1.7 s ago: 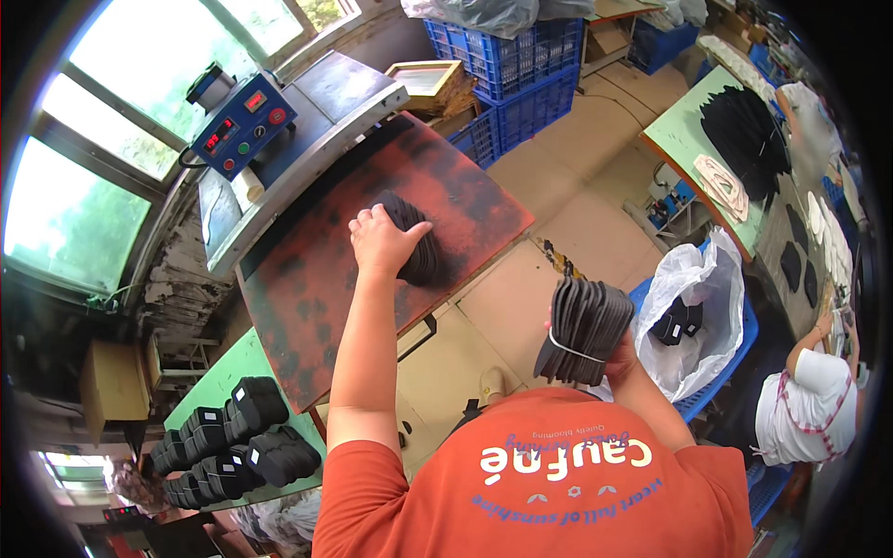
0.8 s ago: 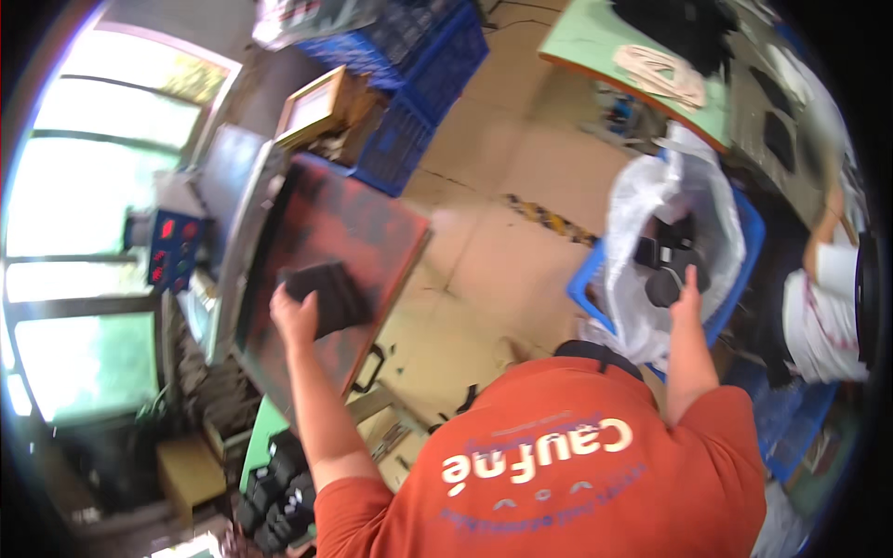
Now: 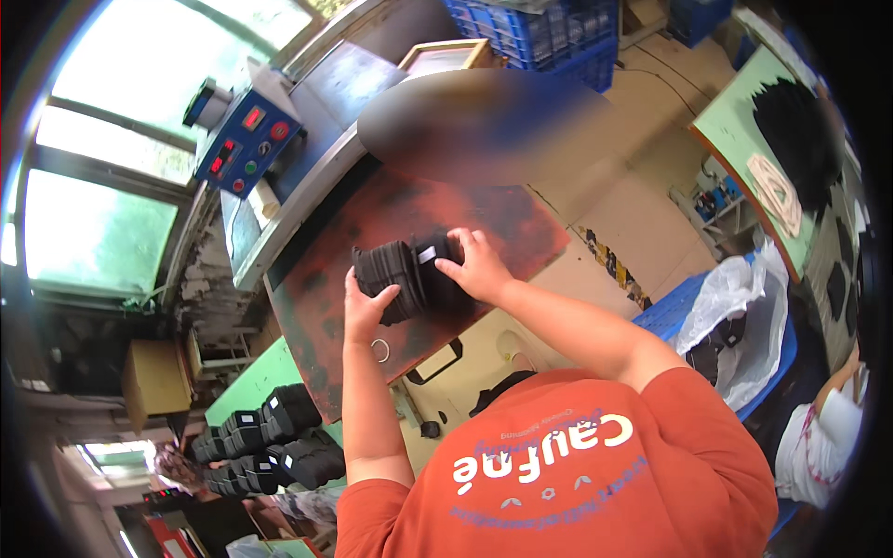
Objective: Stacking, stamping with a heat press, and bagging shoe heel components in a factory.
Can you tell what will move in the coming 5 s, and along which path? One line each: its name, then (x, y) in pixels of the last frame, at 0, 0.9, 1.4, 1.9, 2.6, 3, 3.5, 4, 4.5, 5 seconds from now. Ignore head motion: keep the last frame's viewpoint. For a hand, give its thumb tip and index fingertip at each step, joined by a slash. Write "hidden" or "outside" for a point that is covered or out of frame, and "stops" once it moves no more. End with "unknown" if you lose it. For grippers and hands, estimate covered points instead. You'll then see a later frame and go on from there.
thick stack of black heel pads: (391, 279) (394, 292) (403, 294) (401, 297) (397, 294) stops
thin stack of black heel pads: (438, 271) (425, 282) (431, 300) stops
left hand: (396, 287)/(362, 264) (399, 303)/(365, 277) (391, 300)/(385, 288) (383, 297)/(381, 288) (391, 294)/(380, 278) (392, 294)/(380, 278) (396, 300)/(383, 279) (400, 301)/(391, 283) (405, 303)/(396, 285) (403, 301)/(399, 287)
right hand: (444, 266)/(452, 244) (431, 292)/(438, 239) (427, 294)/(392, 293) (431, 292)/(398, 294) (435, 288)/(399, 291) (437, 288)/(400, 293) (438, 288)/(403, 292) (436, 288)/(407, 291) (441, 290)/(412, 289) (448, 294)/(414, 288)

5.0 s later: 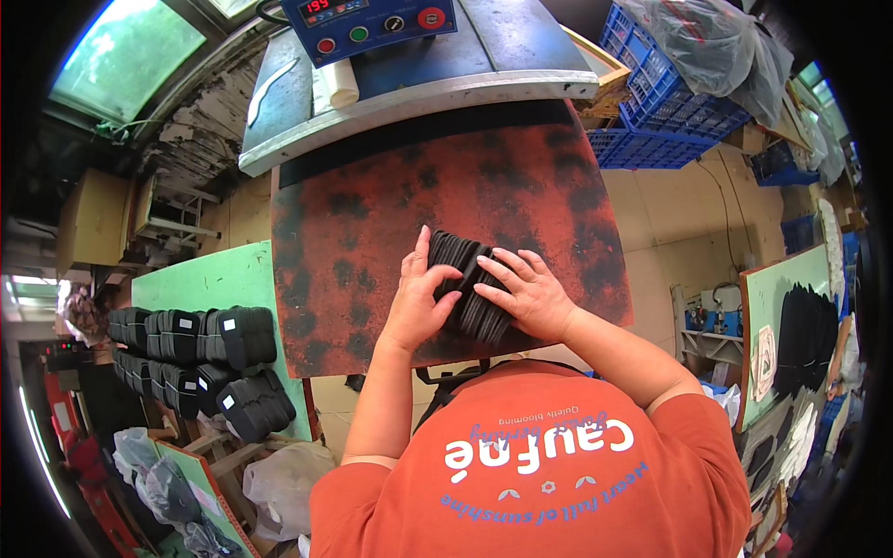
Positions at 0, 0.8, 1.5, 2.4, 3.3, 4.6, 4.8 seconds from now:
thick stack of black heel pads: (456, 279) (457, 275) (460, 275) (460, 274) (461, 282) (486, 305) (465, 320)
thin stack of black heel pads: (493, 312) (495, 308) (496, 308) (526, 225) (548, 228) stops
left hand: (457, 294)/(462, 278) (467, 305)/(468, 287) (474, 314)/(471, 294) (452, 297)/(455, 284) (417, 301)/(409, 276) (431, 326)/(425, 323) (431, 297)/(430, 290)
right hand: (506, 310)/(480, 289) (510, 314)/(487, 291) (512, 311)/(494, 294) (555, 240)/(543, 221) (478, 325)/(477, 255) (519, 312)/(472, 277) (483, 327)/(430, 297)

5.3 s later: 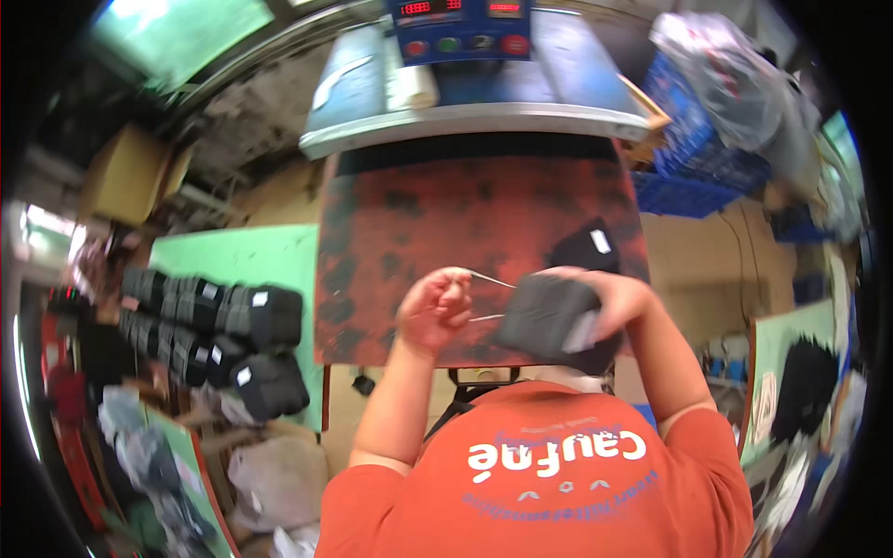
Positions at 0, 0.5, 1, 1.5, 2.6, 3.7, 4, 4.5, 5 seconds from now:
banded bundle of black heel pads: hidden hidden (631, 482) (631, 482) (599, 531) (602, 532) (604, 534) (601, 548) outside
thick stack of black heel pads: (558, 321) (560, 299) (576, 339) (606, 467) (603, 492) (592, 490) (596, 494) (607, 509) (617, 519)
white rubber band: (486, 296) (536, 308) (603, 347) (617, 481) (609, 500) (595, 498) (600, 502) (611, 519) (620, 531)
left hand: (444, 294)/(473, 283) (505, 315)/(508, 311) (585, 367)/(582, 301) (629, 475)/(629, 458) (626, 497)/(629, 480) (610, 493)/(614, 482) (616, 498)/(619, 484) (628, 505)/(639, 494) (636, 511)/(648, 504)
right hand: (577, 324)/(541, 277) (571, 323)/(581, 269) (600, 387)/(625, 332) (626, 492)/(624, 467) (594, 549)/(607, 532) (593, 547)/(601, 527) (592, 549)/(599, 528) (592, 555)/(601, 533) (609, 552)/(614, 537)

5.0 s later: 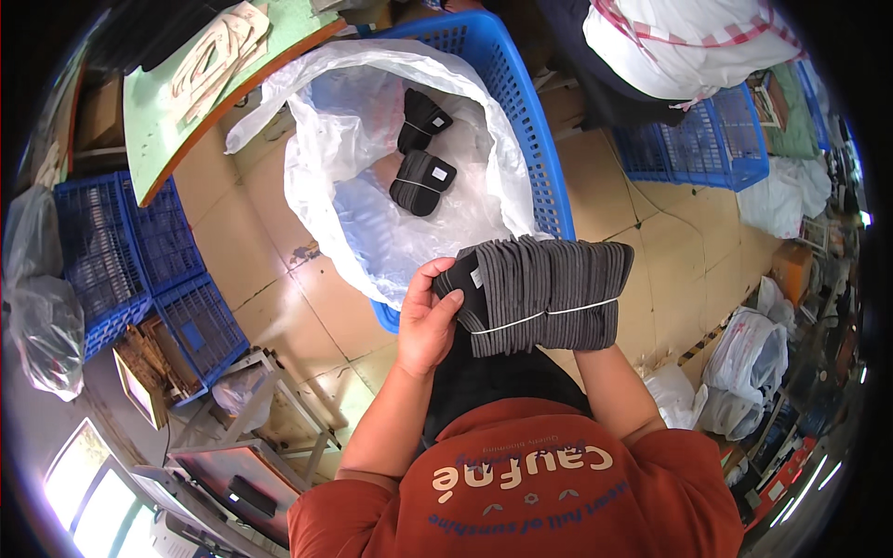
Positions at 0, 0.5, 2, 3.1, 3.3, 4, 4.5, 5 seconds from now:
banded bundle of black heel pads: (583, 294) (544, 283) (486, 158) (486, 158) (486, 158) (486, 158) (486, 158) hidden
thick stack of black heel pads: (497, 297) (465, 276) (451, 228) (427, 175) (432, 228) stops
banded bundle of black heel pads: (421, 120) (421, 120) (421, 120) (421, 120) (425, 123) (447, 151) (435, 156) (441, 205)
white rubber band: (507, 325) (476, 297) hidden hidden hidden hidden hidden hidden
left hand: (463, 298)/(450, 260) (455, 284)/(426, 245) (469, 252)/(415, 219) (426, 177)/(405, 162) (422, 140)/(404, 111) (440, 166)/(427, 147) (435, 165)/(414, 151) (461, 295)/(452, 278)
right hand: (579, 254)/(549, 243) (580, 268)/(535, 247) (462, 227)/(478, 223) (512, 187)/(528, 153) (516, 193)/(532, 158) (463, 170)/(475, 154) (463, 158)/(476, 147) (477, 227)/(473, 207)

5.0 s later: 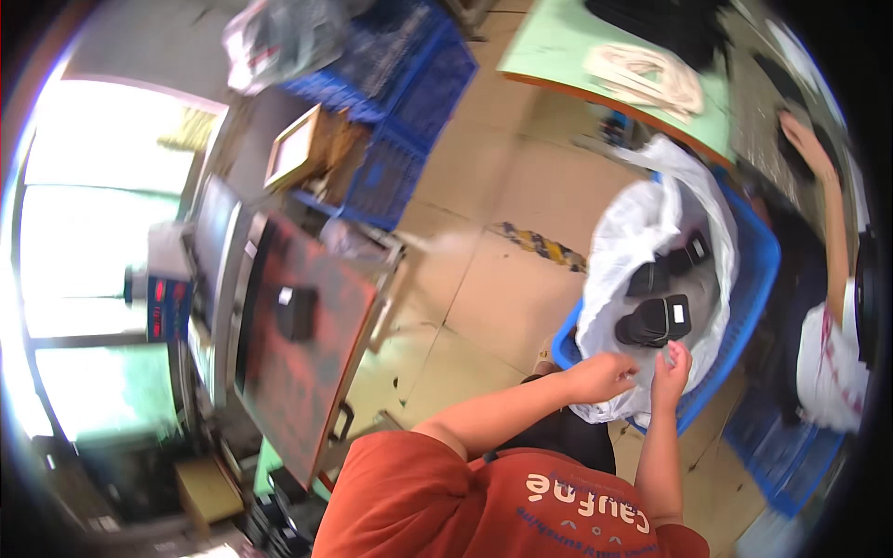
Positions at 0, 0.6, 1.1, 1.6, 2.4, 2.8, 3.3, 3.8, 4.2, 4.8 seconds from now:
thin stack of black heel pads: (294, 311) (306, 304) (287, 348) (279, 391) (283, 415) (284, 408) (269, 489) (358, 523) (336, 524) (336, 524)
loose stack of labeled black pads: hidden (314, 518) (314, 518) (314, 518) (314, 518) (314, 518) (314, 518) (314, 518) (314, 516) (281, 520)
left hand: (629, 382)/(632, 367) (301, 307)/(309, 309) (321, 363)/(293, 354) (291, 398)/(279, 392) (293, 420)/(267, 416) (299, 413)/(268, 416) (271, 495)/(268, 496) (354, 524)/(359, 523) (330, 530)/(335, 530) (297, 522)/(290, 517)
right hand: (657, 356)/(668, 343) (368, 339)/(373, 316) (306, 327)/(306, 330) (288, 346)/(288, 380) (281, 375)/(286, 412) (280, 379)/(289, 390) (284, 425)/(286, 423) (316, 508)/(321, 490) (314, 516)/(317, 492) (285, 517)/(287, 486)

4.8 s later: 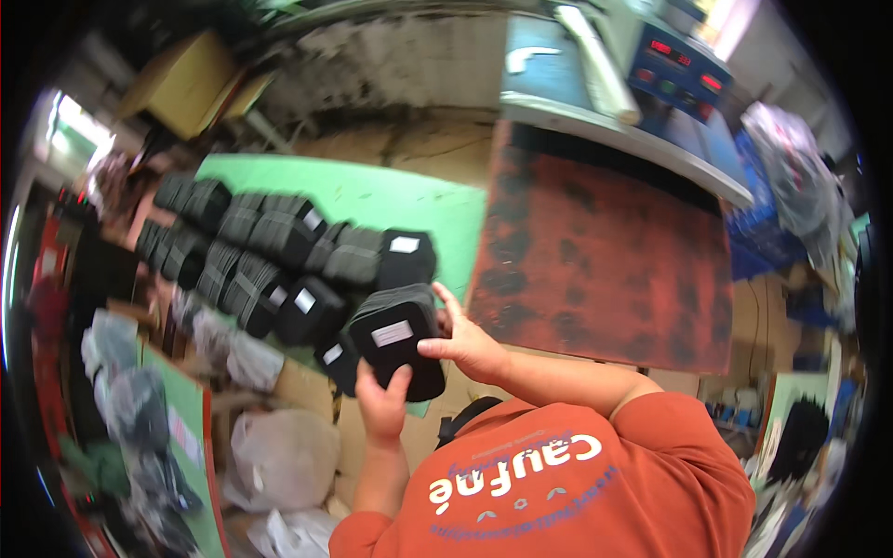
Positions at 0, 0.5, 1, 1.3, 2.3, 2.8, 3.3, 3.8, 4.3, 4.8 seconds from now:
loose stack of labeled black pads: (398, 340) (656, 288) (725, 299) (733, 298) (726, 295) (724, 295) (728, 298) (725, 301) (722, 308) (724, 318)
black heel pad with white label: hidden hidden hidden hidden (743, 280) (740, 225) stops
black heel pad with white label: hidden hidden hidden hidden hidden (739, 284) (739, 240) stops
black heel pad with white label: hidden hidden hidden hidden hidden hidden (722, 299) (719, 256) stops
black heel pad with white label: hidden hidden hidden hidden hidden hidden hidden (714, 305) (708, 271) (708, 271)
black heel pad with white label: hidden hidden hidden hidden hidden hidden hidden hidden (707, 312) (703, 290)
left hand: (412, 365)/(389, 336) (636, 304)/(633, 277) (637, 259)/(632, 241) (712, 297)/(712, 288) (705, 257)/(702, 260) (703, 255)/(700, 251) (706, 265)/(702, 259) (706, 272)/(703, 268) (706, 291)/(704, 282) (700, 304)/(696, 293)
right hand: (422, 351)/(430, 290) (649, 303)/(659, 270) (723, 299)/(711, 283) (733, 306)/(718, 286) (723, 297)/(717, 287) (723, 298)/(716, 286) (729, 301)/(721, 290) (729, 305)/(722, 295) (727, 310)/(720, 299) (727, 320)/(721, 310)

